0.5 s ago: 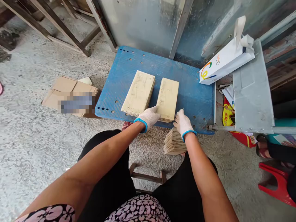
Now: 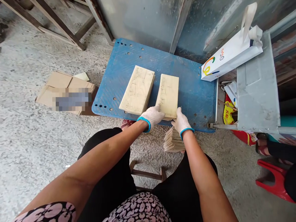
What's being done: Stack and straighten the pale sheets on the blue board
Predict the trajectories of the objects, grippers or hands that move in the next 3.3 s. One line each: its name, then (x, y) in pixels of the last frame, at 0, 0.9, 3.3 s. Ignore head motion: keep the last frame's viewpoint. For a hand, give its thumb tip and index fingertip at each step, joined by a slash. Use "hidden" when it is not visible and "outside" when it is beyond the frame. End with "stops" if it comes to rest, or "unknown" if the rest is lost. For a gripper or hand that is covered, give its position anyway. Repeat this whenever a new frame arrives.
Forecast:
first bunch of pale sheets: (168, 96) (171, 97) (151, 150)
left hand: (162, 114)/(162, 110) (168, 110)/(169, 110) (135, 130)/(140, 127)
right hand: (179, 107)/(172, 109) (182, 110)/(181, 111) (160, 153)/(163, 147)

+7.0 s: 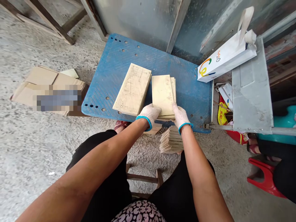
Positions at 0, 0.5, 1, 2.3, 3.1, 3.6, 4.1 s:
second bunch of pale sheets: (162, 96) (164, 96) (175, 111) (163, 94) (181, 118) (179, 135) (170, 143)
left hand: (160, 111)/(161, 108) (163, 108)/(163, 108) (171, 95)/(176, 97) unknown

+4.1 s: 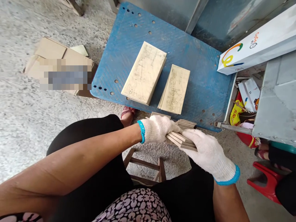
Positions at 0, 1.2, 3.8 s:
second bunch of pale sheets: (181, 141) hidden (161, 118)
right hand: (182, 145)/(181, 136) (155, 130)/(159, 128) (165, 125)/(165, 123)

